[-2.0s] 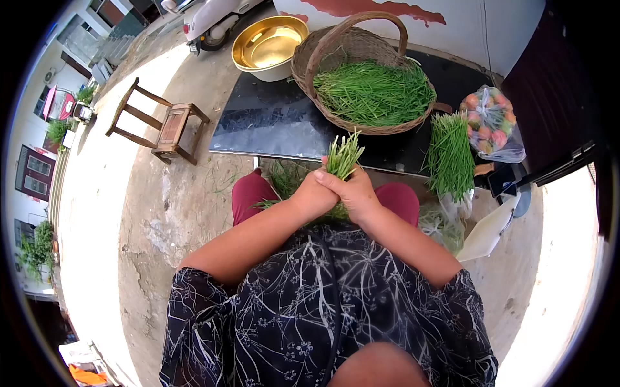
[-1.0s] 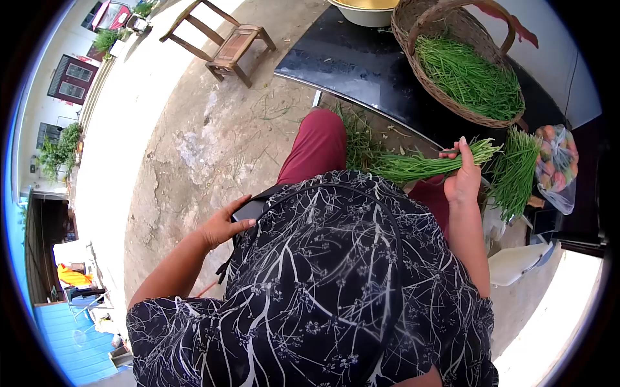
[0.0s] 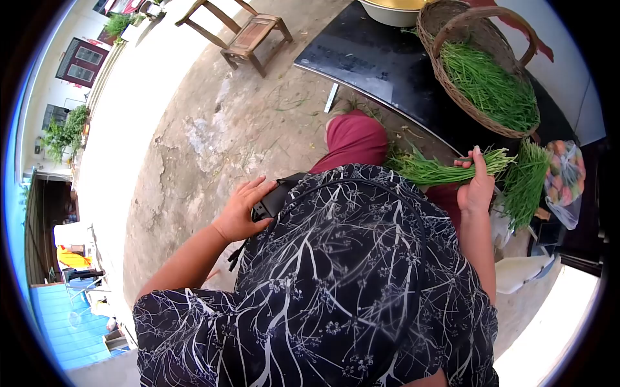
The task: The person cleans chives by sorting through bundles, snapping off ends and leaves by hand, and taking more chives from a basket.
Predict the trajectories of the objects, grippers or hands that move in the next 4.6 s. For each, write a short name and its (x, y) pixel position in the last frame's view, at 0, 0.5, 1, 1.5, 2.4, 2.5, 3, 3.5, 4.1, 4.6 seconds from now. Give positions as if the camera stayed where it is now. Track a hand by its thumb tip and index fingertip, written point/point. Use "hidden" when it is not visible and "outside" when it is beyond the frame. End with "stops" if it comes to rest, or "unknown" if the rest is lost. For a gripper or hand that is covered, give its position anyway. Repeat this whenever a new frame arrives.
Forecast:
bunch of green chives: (449, 168) (448, 171) (449, 173) (445, 171) (455, 162) (460, 157) (440, 128) (406, 126) (392, 134) (380, 130)
left hand: (268, 219)/(270, 174) (276, 204)/(284, 166) (293, 188)/(282, 153) (258, 213)/(263, 200) (247, 141)/(250, 122) (281, 115)/(286, 95) (447, 153)/(458, 133) (425, 146)/(426, 140) (408, 160)/(413, 153) (400, 147)/(400, 144)
right hand: (477, 150)/(472, 154) (475, 152)/(472, 156) (476, 153)/(472, 156) (470, 150)/(466, 153) (480, 137)/(471, 143) (478, 132)/(469, 141) (432, 110)/(457, 88) (434, 125)/(437, 122) (414, 143)/(427, 127) (436, 140)/(452, 124)

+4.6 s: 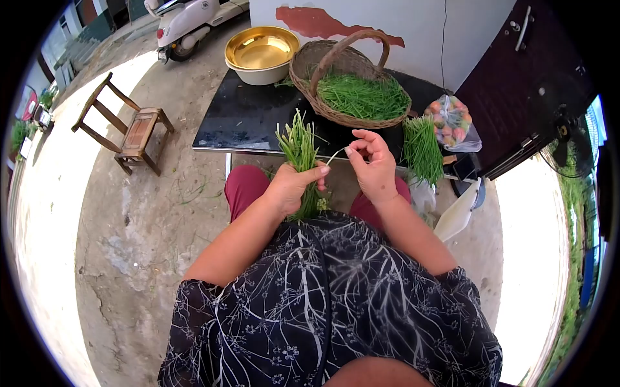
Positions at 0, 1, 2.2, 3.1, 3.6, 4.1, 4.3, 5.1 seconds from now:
bunch of green chives: (304, 164) (302, 170) (286, 158) (302, 165) (305, 172) (297, 167) (310, 168) (301, 161)
small bunch of green chives: (336, 155) (364, 163) (347, 168) (327, 165) (363, 156) (369, 175) (369, 180) (370, 180)
left hand: (326, 169)/(324, 168) (322, 172)/(322, 174) (313, 157)/(309, 156) (327, 172)/(327, 171) (326, 180)/(325, 180) (318, 171)/(319, 170) (333, 181)/(335, 176) (326, 167)/(324, 164)
right hand: (349, 151)/(355, 134) (409, 130)/(398, 134) (365, 146)/(365, 153) (345, 158)/(340, 156) (397, 134)/(387, 135) (391, 147)/(376, 148) (355, 150)/(350, 154) (359, 148)/(358, 154)

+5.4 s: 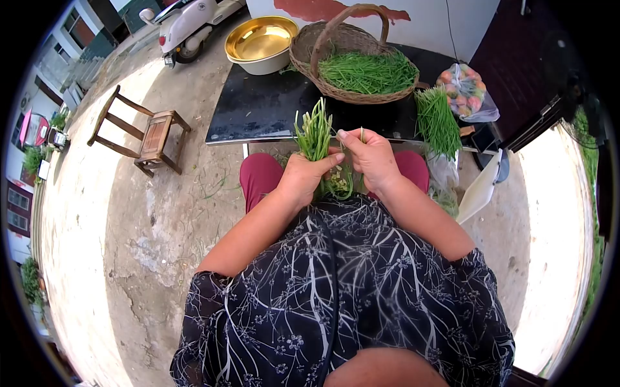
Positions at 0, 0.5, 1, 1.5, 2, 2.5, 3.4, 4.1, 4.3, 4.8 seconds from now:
bunch of green chives: (314, 150) (308, 147) (304, 147) (317, 151) (315, 148) (297, 141) (301, 148) (290, 144) (294, 146) (299, 149)
small bunch of green chives: (360, 160) (358, 153) (380, 155) (370, 148) (387, 128) (377, 133) (340, 144) (351, 153) stops
left hand: (340, 158)/(339, 152) (334, 155)/(333, 154) (330, 153)/(329, 152) (339, 166)/(339, 159) (336, 165)/(335, 161) (317, 150)/(319, 151) (327, 154)/(326, 150) (316, 147)/(317, 140) (321, 150)/(320, 145) (325, 154)/(326, 152)
right hand: (344, 132)/(346, 141) (338, 146)/(337, 151) (360, 137)/(361, 137) (373, 111)/(364, 117) (417, 97)/(406, 95) (413, 95)/(399, 95) (317, 136)/(316, 138) (332, 125)/(329, 128) (327, 128)/(325, 133) (328, 126)/(324, 136)

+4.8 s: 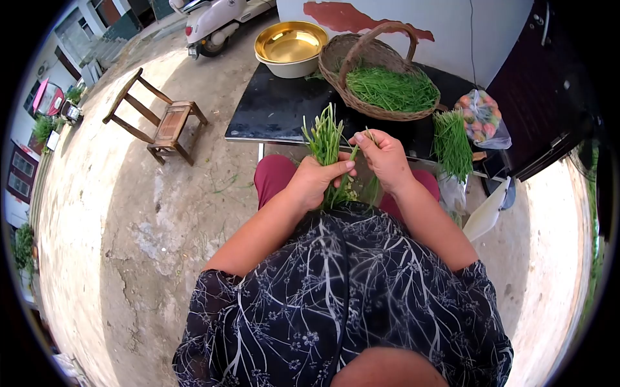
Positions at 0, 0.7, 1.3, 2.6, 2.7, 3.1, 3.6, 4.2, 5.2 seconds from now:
small bunch of green chives: (374, 164) (407, 152) (399, 161) (388, 163) (387, 164) (401, 162) (404, 159) (392, 161) (409, 158)
left hand: (351, 163)/(352, 161) (341, 163)/(343, 165) (352, 170)/(354, 161) (362, 152)/(363, 148) (361, 152)/(362, 151) (356, 163)/(357, 162) (352, 169)/(353, 170) (338, 151)/(339, 147) (350, 162)/(351, 162)
right hand: (358, 137)/(353, 146) (432, 113)/(420, 113) (383, 122)/(379, 125) (373, 134)/(368, 137) (371, 137)/(366, 141) (408, 116)/(399, 119) (431, 116)/(418, 114) (394, 140)/(382, 140) (432, 113)/(426, 114)

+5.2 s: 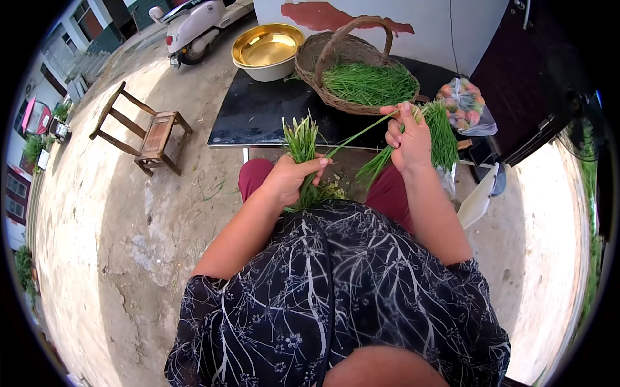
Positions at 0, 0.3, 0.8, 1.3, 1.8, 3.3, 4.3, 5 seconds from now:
bunch of green chives: (303, 159) (289, 153) (305, 154) (313, 164) (312, 168) (314, 157) (316, 137) (307, 150)
small bunch of green chives: (386, 152) (417, 141) (359, 173) (386, 155) (391, 146) (365, 159) (359, 144) (372, 135)
left hand: (325, 161)/(327, 161) (309, 150)/(310, 149) (328, 154)/(330, 154) (335, 170)/(336, 169) (332, 176)/(333, 174) (334, 158)/(335, 156) (335, 138)/(333, 139) (322, 150)/(323, 151)
right hand: (407, 104)/(401, 106) (449, 101)/(440, 97) (335, 149)/(331, 150) (408, 111)/(402, 112) (426, 109)/(413, 107) (352, 125)/(349, 125) (350, 121)/(349, 125) (382, 102)/(375, 105)

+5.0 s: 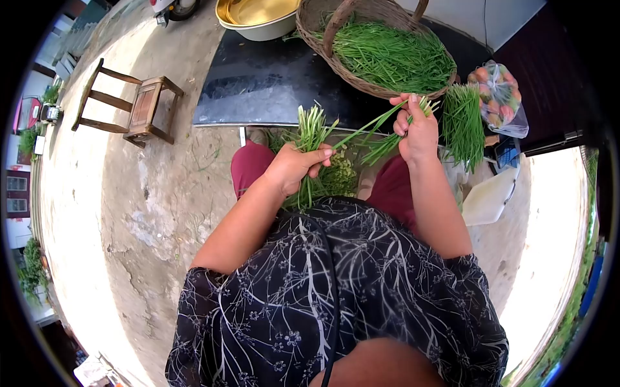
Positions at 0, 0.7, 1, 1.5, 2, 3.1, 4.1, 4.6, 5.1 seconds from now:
bunch of green chives: (309, 150) (308, 142) (324, 151) (322, 151) (290, 145) (329, 155) (306, 154) (318, 152) (329, 155)
small bunch of green chives: (395, 137) (376, 148) (360, 150) (367, 159) (391, 154) (371, 155) (399, 148) (373, 158) (373, 160)
left hand: (328, 153)/(330, 151) (327, 141)/(328, 130) (344, 156)/(346, 150) (335, 140)/(339, 141) (281, 118)/(286, 119) (347, 154)/(347, 149) (314, 139)/(314, 146) (336, 144)/(335, 136) (343, 149)/(342, 145)
right hand: (414, 96)/(404, 98) (372, 122)/(362, 126) (342, 132)/(336, 128) (346, 136)/(346, 136) (399, 113)/(395, 114) (347, 132)/(344, 131) (414, 123)/(408, 116) (350, 140)/(349, 135) (359, 129)/(355, 131)

